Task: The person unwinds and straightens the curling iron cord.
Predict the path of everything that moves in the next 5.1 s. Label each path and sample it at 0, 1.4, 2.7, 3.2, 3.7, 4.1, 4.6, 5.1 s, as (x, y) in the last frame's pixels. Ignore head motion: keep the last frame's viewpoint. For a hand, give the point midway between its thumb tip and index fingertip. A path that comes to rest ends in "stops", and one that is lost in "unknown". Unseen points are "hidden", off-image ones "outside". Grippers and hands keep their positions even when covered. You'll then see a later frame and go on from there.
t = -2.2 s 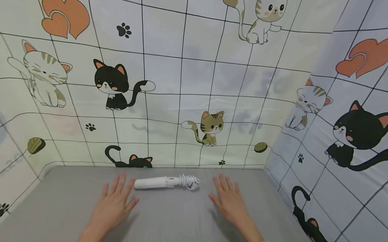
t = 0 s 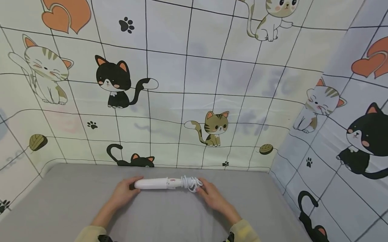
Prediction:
white curling iron with cord: (167, 184) (171, 191) (169, 193) (169, 197) (169, 203) (167, 203) (166, 200) (159, 192)
left hand: (143, 185) (143, 188) (149, 195) (147, 197) (147, 201) (145, 201) (145, 199) (136, 195)
right hand: (198, 184) (209, 190) (209, 190) (212, 190) (208, 181) (200, 196) (213, 201) (224, 201)

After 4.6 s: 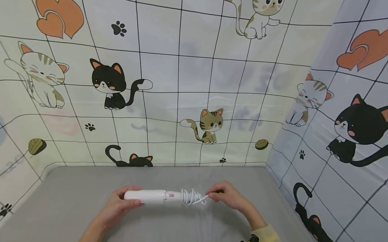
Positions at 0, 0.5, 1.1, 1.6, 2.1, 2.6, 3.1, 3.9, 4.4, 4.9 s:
white curling iron with cord: (164, 197) (158, 190) (158, 191) (157, 192) (158, 192) (156, 192) (155, 191) (154, 196) stops
left hand: (143, 197) (135, 193) (136, 194) (135, 195) (137, 195) (134, 195) (133, 195) (131, 196) stops
right hand: (210, 196) (221, 196) (220, 201) (217, 203) (206, 195) (200, 196) (208, 200) (219, 202) (213, 199) (202, 189)

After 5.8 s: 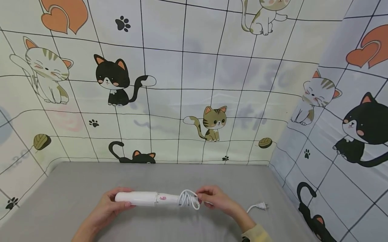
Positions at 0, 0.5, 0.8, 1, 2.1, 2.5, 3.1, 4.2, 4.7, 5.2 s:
white curling iron with cord: (156, 199) (158, 200) (154, 196) (153, 195) (151, 194) (150, 195) (150, 196) (145, 193) stops
left hand: (134, 199) (135, 199) (132, 198) (130, 196) (126, 196) (127, 197) (127, 197) (121, 196) stops
right hand: (199, 197) (207, 198) (212, 198) (215, 198) (212, 198) (204, 200) (201, 203) (217, 202) (201, 195) (197, 206)

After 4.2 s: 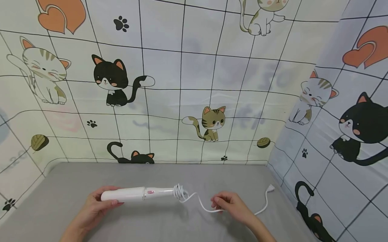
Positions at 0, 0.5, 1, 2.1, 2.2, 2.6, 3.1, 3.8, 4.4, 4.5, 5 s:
white curling iron with cord: (144, 194) (147, 195) (146, 196) (144, 198) (144, 198) (142, 198) (143, 198) (144, 198) (144, 198) (144, 198) (144, 202)
right hand: (216, 201) (200, 194) (197, 206) (207, 213) (207, 213) (213, 208) (213, 209) (196, 193) (188, 195) (188, 195) (193, 202)

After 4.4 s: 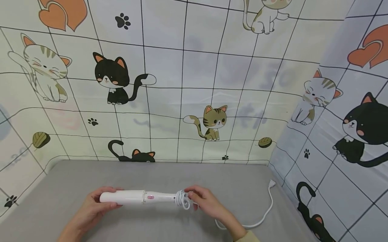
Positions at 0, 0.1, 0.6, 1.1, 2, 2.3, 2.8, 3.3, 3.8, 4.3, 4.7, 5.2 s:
white curling iron with cord: (144, 197) (144, 197) (145, 200) (142, 198) (135, 192) (135, 193) (134, 194) (134, 195) (130, 196) (130, 195) (134, 197) (135, 199)
left hand: (118, 198) (117, 199) (118, 199) (115, 199) (107, 197) (108, 197) (107, 199) (106, 199) (102, 199) (103, 198) (106, 199) (108, 202)
right hand: (188, 194) (188, 194) (194, 201) (203, 198) (206, 203) (201, 201) (185, 203) (188, 207) (198, 196) (202, 195) (198, 194) (185, 193)

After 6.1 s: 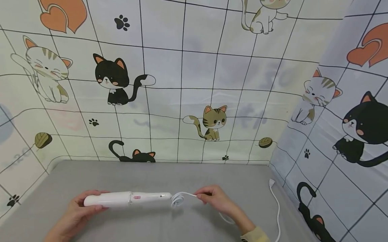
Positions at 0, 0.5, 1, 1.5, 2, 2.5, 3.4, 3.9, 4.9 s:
white curling iron with cord: (130, 198) (127, 197) (121, 196) (123, 196) (124, 196) (123, 195) (120, 194) (118, 192) (121, 194)
left hand: (103, 201) (99, 201) (91, 202) (93, 201) (95, 200) (94, 199) (91, 200) (89, 199) (92, 199)
right hand: (198, 197) (203, 194) (211, 188) (210, 189) (198, 184) (183, 192) (203, 184) (216, 177) (199, 175)

